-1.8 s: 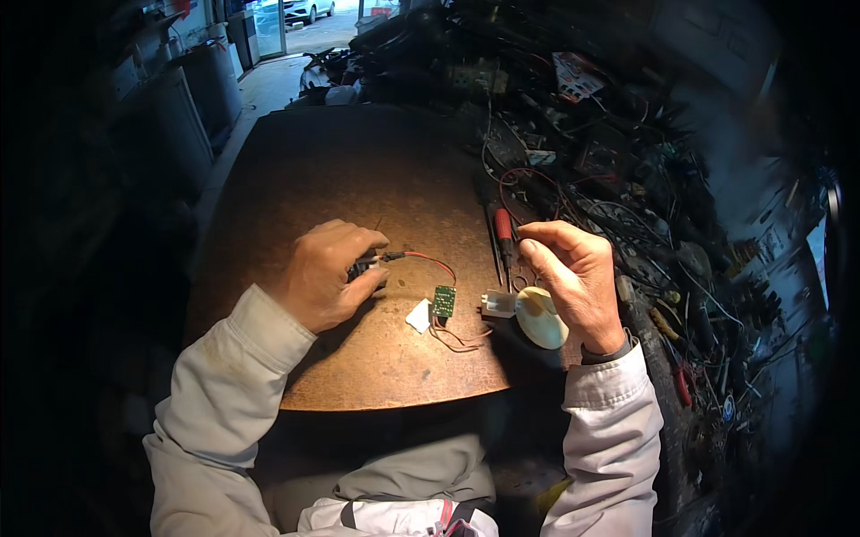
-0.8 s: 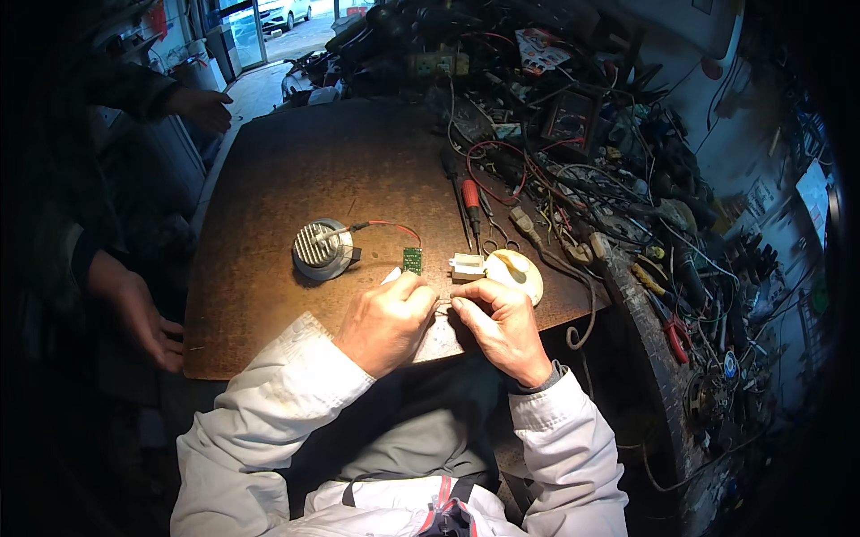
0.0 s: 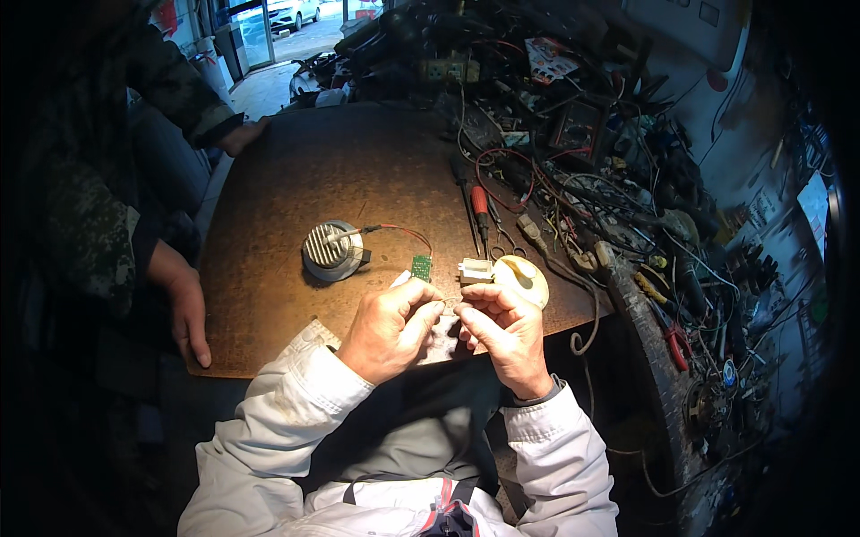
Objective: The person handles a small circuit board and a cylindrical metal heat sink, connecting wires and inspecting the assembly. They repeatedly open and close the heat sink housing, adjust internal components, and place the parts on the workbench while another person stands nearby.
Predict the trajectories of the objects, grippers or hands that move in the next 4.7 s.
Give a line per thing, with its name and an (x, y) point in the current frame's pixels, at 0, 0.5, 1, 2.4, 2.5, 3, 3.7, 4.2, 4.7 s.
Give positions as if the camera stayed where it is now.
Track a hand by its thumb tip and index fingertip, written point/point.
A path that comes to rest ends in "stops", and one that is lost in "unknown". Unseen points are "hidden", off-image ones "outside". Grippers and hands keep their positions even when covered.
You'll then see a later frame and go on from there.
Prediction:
small green circuit board with wires: (422, 268) (423, 273) (426, 278) (432, 272) (432, 272) (433, 287) (423, 289) stops
beige power socket on a cord: (529, 227) (529, 227) (529, 227) (529, 227) (529, 227) (529, 227) (529, 227) (534, 228) (514, 324)
left hand: (436, 306)/(440, 307) (440, 314)/(446, 309) (451, 324)/(456, 322) (454, 325)/(460, 311) (454, 326)/(461, 313) (454, 343)/(458, 322) (440, 334)/(450, 321) (438, 329)/(447, 318) (441, 332)/(440, 331)
right hand: (459, 313)/(459, 293) (466, 315)/(457, 297) (464, 314)/(458, 311) (469, 316)/(467, 305) (471, 319)/(468, 309) (470, 332)/(469, 323) (480, 326)/(479, 314) (533, 242)/(548, 239) (518, 341)/(518, 312)

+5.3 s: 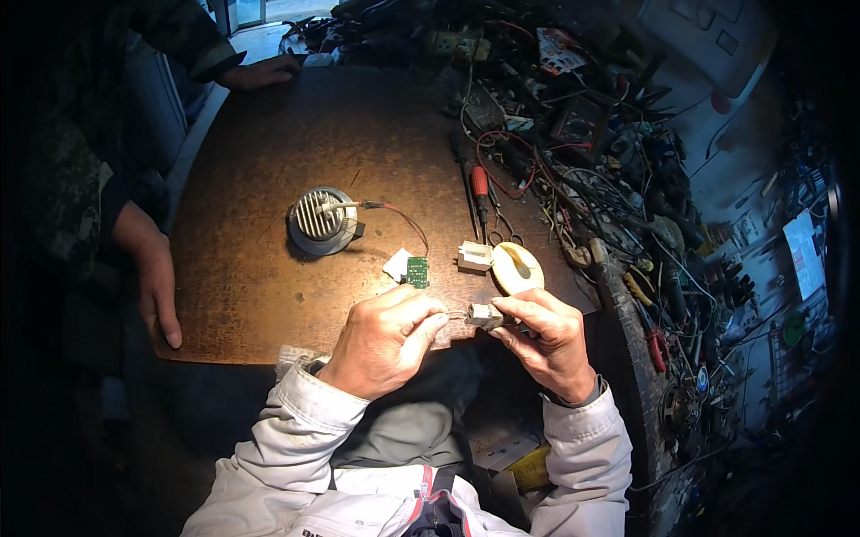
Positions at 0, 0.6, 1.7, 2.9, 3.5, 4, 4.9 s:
beige power socket on a cord: (484, 314) (480, 317) (481, 320) (468, 321) (468, 321) (472, 313) (467, 322)
right hand: (492, 332)/(494, 305) (491, 332)/(492, 306) (492, 335)/(494, 311) (483, 335)/(478, 306) (480, 340)/(480, 311) (480, 333)/(483, 303) (473, 342)/(475, 311)

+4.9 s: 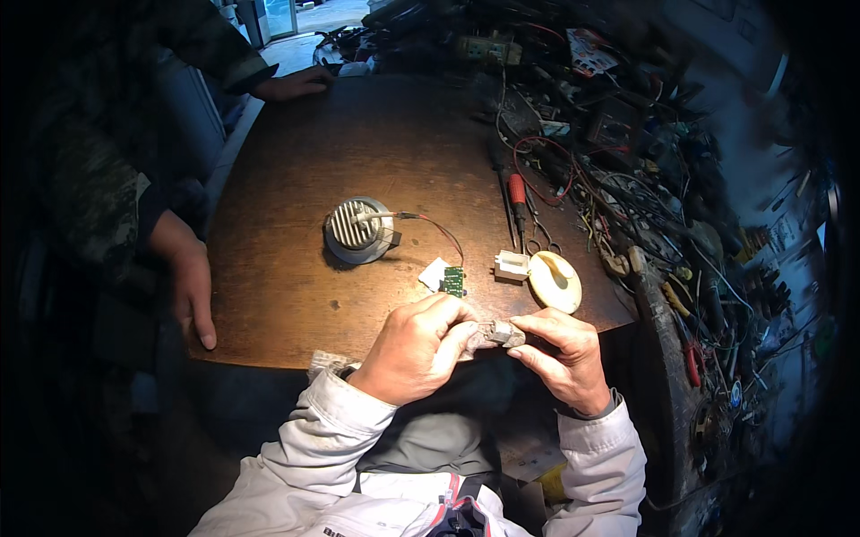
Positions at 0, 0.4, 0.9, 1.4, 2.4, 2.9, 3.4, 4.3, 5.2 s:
round metal LED downlight with finned heat sink: (359, 230) (359, 230) (359, 230) (359, 230) (362, 229) (370, 227) (380, 228) (410, 242) (413, 240)
small green circuit board with wires: (454, 281) (455, 284) (456, 281) (457, 282) (452, 280) (455, 261) (454, 175) (460, 182) (460, 182)
beige power socket on a cord: (503, 333) (506, 335) (504, 333) (587, 248) (581, 226) (578, 217) stops
left hand: (471, 325)/(469, 325) (476, 330)/(476, 330) (477, 331)/(474, 328) (477, 327)/(475, 323) (372, 252)/(355, 174) (386, 240)/(362, 199) (352, 182)/(387, 213) (386, 201)/(414, 245) (382, 201)/(424, 241)
right hand: (509, 353)/(512, 322) (510, 354)/(513, 324) (510, 353)/(511, 327) (590, 270)/(593, 253) (525, 151)/(537, 139) (492, 180)/(498, 171) (483, 179)/(487, 172) (400, 273)/(409, 201) (394, 273)/(411, 208)

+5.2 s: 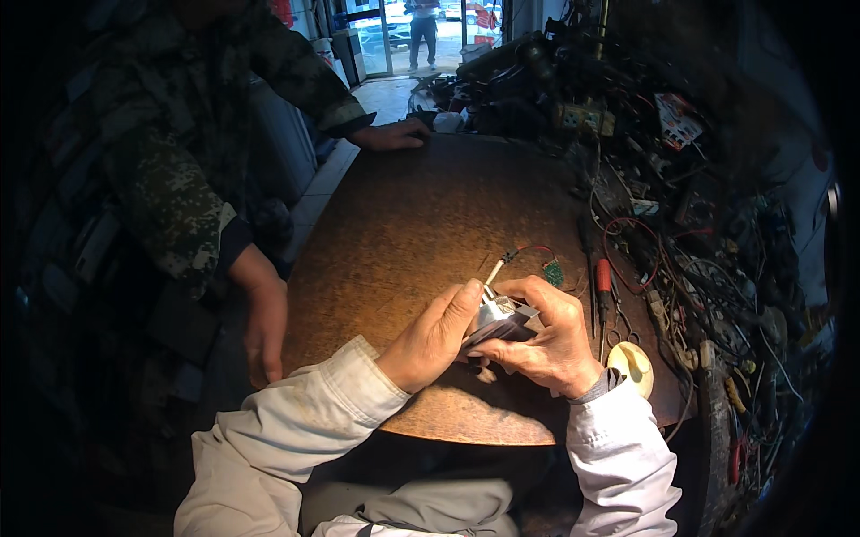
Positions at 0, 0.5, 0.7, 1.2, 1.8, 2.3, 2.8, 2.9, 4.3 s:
round metal LED downlight with finned heat sink: (493, 320) (488, 320) (486, 323) (488, 322) (488, 316) (499, 317) (507, 306) (516, 306) (531, 328)
left hand: (469, 279)/(504, 321) (470, 282)/(492, 315) (477, 284)/(494, 310) (484, 288)/(498, 305) (489, 288)/(502, 294) (491, 290)/(511, 294) (495, 277)/(517, 290) (503, 275)/(519, 293) (514, 295)/(530, 321)
right hand: (470, 351)/(496, 288) (474, 345)/(495, 293) (469, 348)/(489, 296) (472, 346)/(492, 293) (472, 346)/(496, 292) (482, 346)/(505, 294) (506, 331)/(520, 288) (510, 329)/(523, 288) (505, 359)/(522, 300)

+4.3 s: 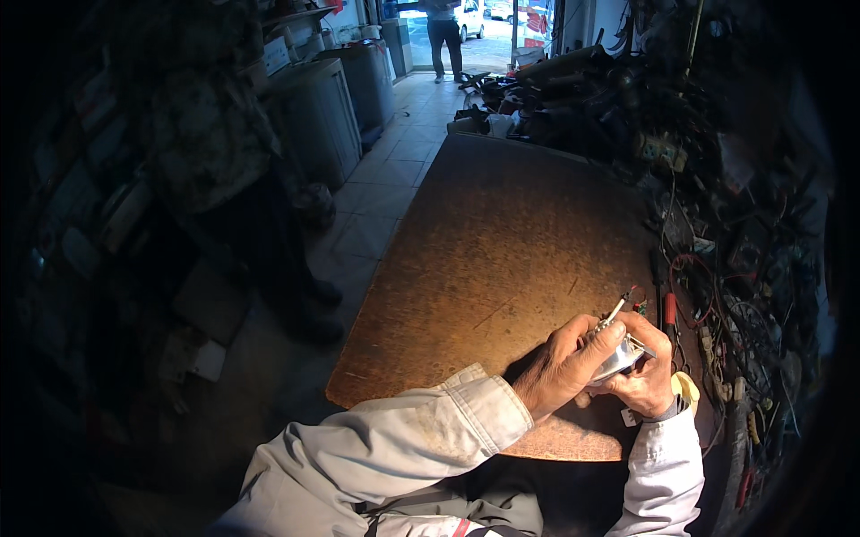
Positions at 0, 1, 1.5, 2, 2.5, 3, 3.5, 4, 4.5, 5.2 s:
round metal LED downlight with finned heat sink: (614, 354) (583, 331) (572, 326) (574, 323) (568, 331) (572, 342) (572, 336) (571, 353) stops
left hand: (613, 325)/(610, 347) (566, 279)/(610, 321) (543, 270)/(594, 302) (566, 273)/(588, 307) (578, 283)/(588, 303) (584, 301)/(586, 314) (568, 284)/(577, 298) (574, 308)/(570, 314) (574, 311)/(572, 307) (557, 314)/(563, 309)
right hand: (592, 383)/(606, 327) (580, 353)/(590, 311) (596, 331)/(599, 312) (605, 332)/(615, 302) (600, 365)/(602, 335) (613, 346)/(603, 350) (595, 372)/(601, 329) (587, 360)/(587, 336) (580, 362)/(583, 337) (615, 328)/(601, 311)

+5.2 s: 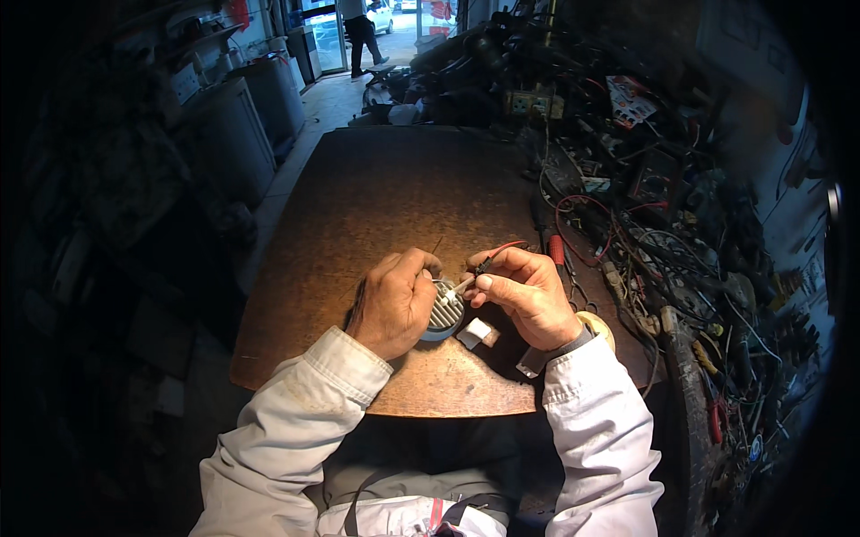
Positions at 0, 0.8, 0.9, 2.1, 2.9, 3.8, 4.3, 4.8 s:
round metal LED downlight with finned heat sink: (439, 309) (443, 302) (443, 303) (409, 273) (410, 280) (404, 276) (407, 276) (414, 275)
left hand: (419, 273)/(429, 269) (462, 317)/(449, 273) (461, 323)/(452, 276) (377, 231)/(425, 243) (382, 229)/(435, 251) (375, 233)/(432, 250) (376, 230)/(429, 250) (384, 230)/(433, 246)
right hand: (481, 276)/(467, 263) (490, 261)/(475, 259) (489, 262)/(474, 256) (475, 281)/(466, 266) (467, 289)/(460, 277) (462, 297)/(454, 286) (461, 300)/(451, 288) (459, 301)/(452, 280)

